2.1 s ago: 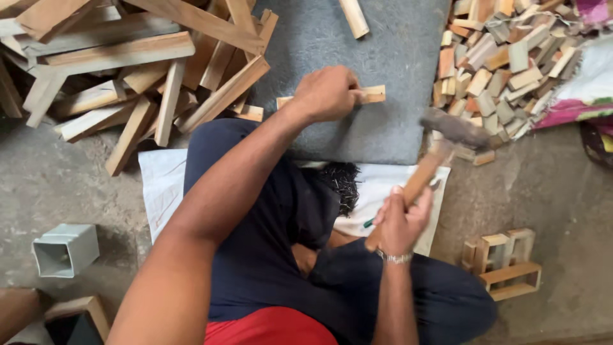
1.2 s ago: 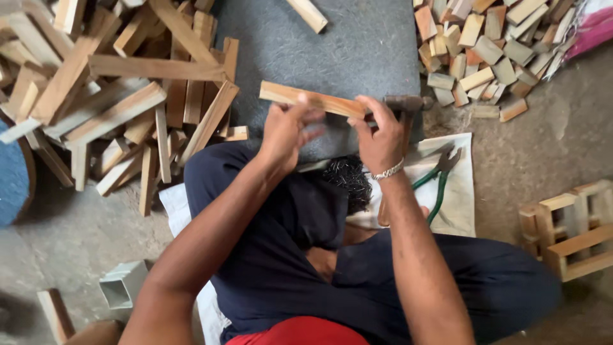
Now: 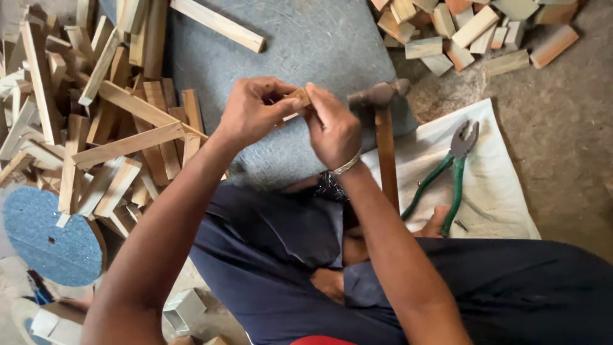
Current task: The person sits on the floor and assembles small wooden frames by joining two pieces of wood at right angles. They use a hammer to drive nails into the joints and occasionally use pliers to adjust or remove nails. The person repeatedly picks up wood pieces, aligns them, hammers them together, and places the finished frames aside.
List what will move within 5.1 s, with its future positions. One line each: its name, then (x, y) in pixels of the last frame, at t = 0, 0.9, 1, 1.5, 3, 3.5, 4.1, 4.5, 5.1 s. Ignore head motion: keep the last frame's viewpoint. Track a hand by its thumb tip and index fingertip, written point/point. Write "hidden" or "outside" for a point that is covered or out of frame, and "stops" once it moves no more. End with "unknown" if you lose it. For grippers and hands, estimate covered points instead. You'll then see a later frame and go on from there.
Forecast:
wooden-handled hammer: (384, 134) (389, 134) (389, 132) (379, 130) (399, 142) (406, 139) (393, 123) stops
rectangular wooden frame: (292, 102) (234, 137) (220, 145) (144, 152) outside hidden hidden hidden hidden
left hand: (299, 98)/(297, 94) (306, 97)/(294, 84) (307, 95)/(297, 80) (322, 91)/(302, 80) (299, 125)/(286, 106) (298, 188)/(292, 167) (282, 235)/(312, 183) (293, 263)/(314, 220) (306, 307)/(330, 261)
right hand: (306, 105)/(308, 80) (376, 172)/(411, 147) (375, 174)/(394, 161) (368, 183)/(375, 166) (377, 176)/(383, 170) (382, 165)/(384, 163) (315, 217)/(309, 198) (318, 254)/(298, 240) (336, 269)/(320, 277)

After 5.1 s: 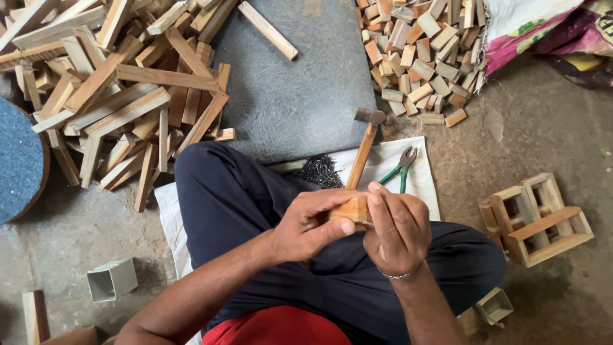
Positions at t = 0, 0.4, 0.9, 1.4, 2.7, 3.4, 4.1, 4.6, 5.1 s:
rectangular wooden frame: (351, 211) (363, 203) (498, 191) (534, 205) (511, 179) stops
long pale wooden slat: (268, 30) (268, 30) (268, 30) (268, 30) (278, 21) (275, 98) (294, 72) (275, 99) (277, 97)
small reddish wooden block: hidden hidden hidden hidden hidden (366, 42) (335, 109) (333, 108) (324, 96)
left hand: (350, 225)/(365, 195) (343, 202)/(345, 187) (442, 216)/(442, 174) (369, 233)/(371, 226) (272, 25)/(275, 16) (263, 68)/(278, 69) (291, 71)/(296, 65) (315, 106)/(314, 95) (317, 103)/(320, 85)
right hand: (371, 197)/(373, 189) (377, 205)/(403, 185) (457, 230)/(489, 225) (485, 212)/(509, 222) (372, 142)/(376, 137) (364, 51)/(372, 29) (337, 111)/(339, 87) (329, 111)/(329, 92) (328, 103)/(326, 84)

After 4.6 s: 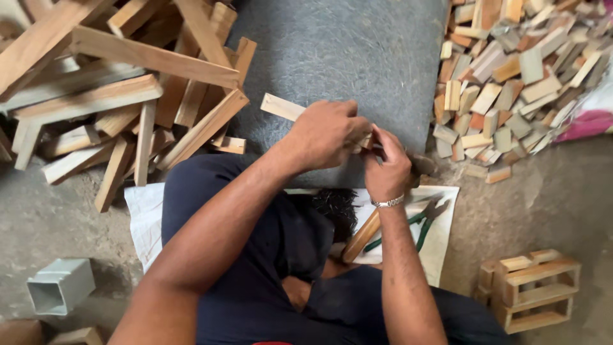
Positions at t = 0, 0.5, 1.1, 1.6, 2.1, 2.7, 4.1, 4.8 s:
wooden-handled hammer: (368, 230) (368, 230) (368, 230) (368, 230) (368, 230) (401, 186) (408, 184) (378, 192)
long pale wooden slat: (305, 117) (375, 104) (425, 108) (423, 106) (413, 107) (337, 112) (292, 115) (352, 138)
small reddish wooden block: (370, 143) (366, 130) hidden hidden hidden hidden hidden hidden
left hand: (356, 146)/(359, 133) (357, 138)/(368, 119) (360, 138)/(369, 118) (360, 136)/(368, 115) (364, 133)/(368, 116) (354, 129)/(360, 112) (347, 132)/(345, 125) (326, 105)/(308, 82)
right hand: (364, 144)/(371, 123) (365, 134)/(371, 114) (362, 135)/(369, 114) (360, 134)/(368, 113) (358, 133)/(369, 110) (368, 201)/(375, 194) (371, 213)/(384, 205) (365, 175)/(382, 156)

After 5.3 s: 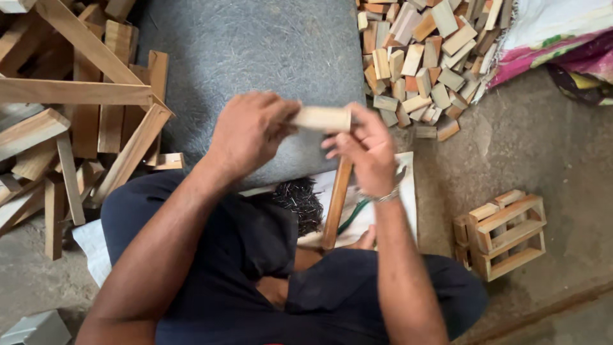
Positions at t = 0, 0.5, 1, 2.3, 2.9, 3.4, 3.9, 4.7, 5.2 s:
wooden-handled hammer: (339, 190) (339, 190) (339, 190) (339, 190) (339, 190) (339, 190) (339, 190) (347, 172) (372, 181)
long pale wooden slat: (308, 118) (255, 26) (273, 38) (259, 89) (272, 88) (285, 91) (293, 91) (246, 96) (244, 100)
small reddish wooden block: hidden (260, 125) (252, 125) hidden hidden hidden hidden hidden (200, 99)
small reddish wooden block: hidden (434, 91) (427, 139) (324, 100) (332, 100) hidden hidden hidden hidden
left hand: (296, 129)/(297, 102) (260, 45)/(287, 34) (278, 70)/(280, 42) (309, 109)/(311, 91) (312, 109)/(320, 92) (320, 115)/(327, 92) (320, 115)/(325, 93) (308, 110)/(311, 66) (304, 113)/(302, 43)
right hand: (351, 135)/(357, 110) (430, 98)/(440, 87) (427, 155)/(432, 126) (322, 104)/(327, 86) (328, 109)/(330, 91) (330, 107)/(330, 88) (327, 108)/(329, 89) (331, 209)/(336, 192) (338, 206)/(352, 202)

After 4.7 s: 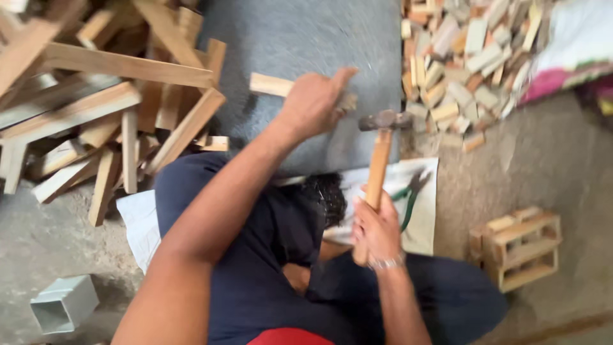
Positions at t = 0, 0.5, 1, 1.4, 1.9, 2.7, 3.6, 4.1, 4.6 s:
wooden-handled hammer: (378, 168) (409, 175) (362, 156) (379, 179) (382, 188) (372, 187) stops
long pale wooden slat: (295, 90) (292, 94) (287, 93) (349, 96) (350, 109) (349, 121) (349, 121) (340, 104) (331, 108)
small reddish wooden block: hidden (251, 91) (249, 92) (370, 96) (393, 119) (393, 130) (393, 130) (382, 108) (371, 120)
small reddish wooden block: hidden hidden hidden hidden (306, 94) (304, 104) (304, 104) (293, 88) (286, 101)
long golden-brown wooden slat: hidden hidden hidden hidden hidden (222, 86) (350, 185) (428, 165) (435, 165)
left hand: (343, 108)/(352, 67) (339, 112)/(349, 46) (337, 113)/(345, 50) (353, 112)/(348, 91) (295, 94)/(300, 85) (225, 107)/(214, 81) (329, 172)/(318, 136) (299, 107)/(288, 85) (288, 101)/(288, 89)
right hand: (360, 202)/(364, 187) (371, 198)/(384, 195) (346, 193)/(357, 192) (351, 205)/(359, 202) (346, 200)/(351, 203) (340, 199)/(343, 201) (379, 215)/(384, 196) (454, 209)/(444, 211) (453, 208)/(445, 209)

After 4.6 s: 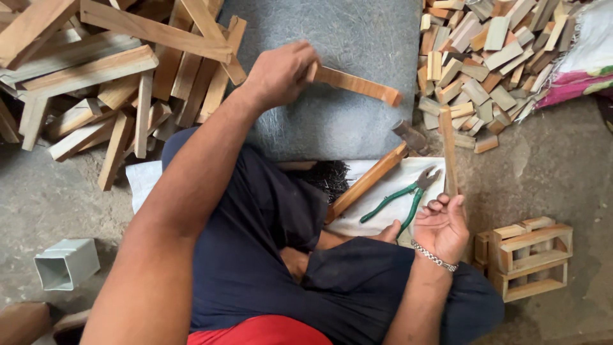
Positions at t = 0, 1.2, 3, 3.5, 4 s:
long pale wooden slat: (354, 84) (374, 97) hidden hidden hidden
long golden-brown wooden slat: (449, 155) (357, 96) hidden hidden hidden
left hand: (314, 73)/(316, 60) (360, 115)/(372, 93) unknown
right hand: (462, 199)/(454, 199) (384, 132)/(411, 107) (332, 171)/(333, 160) (331, 169)/(330, 162) (328, 169)/(325, 166)

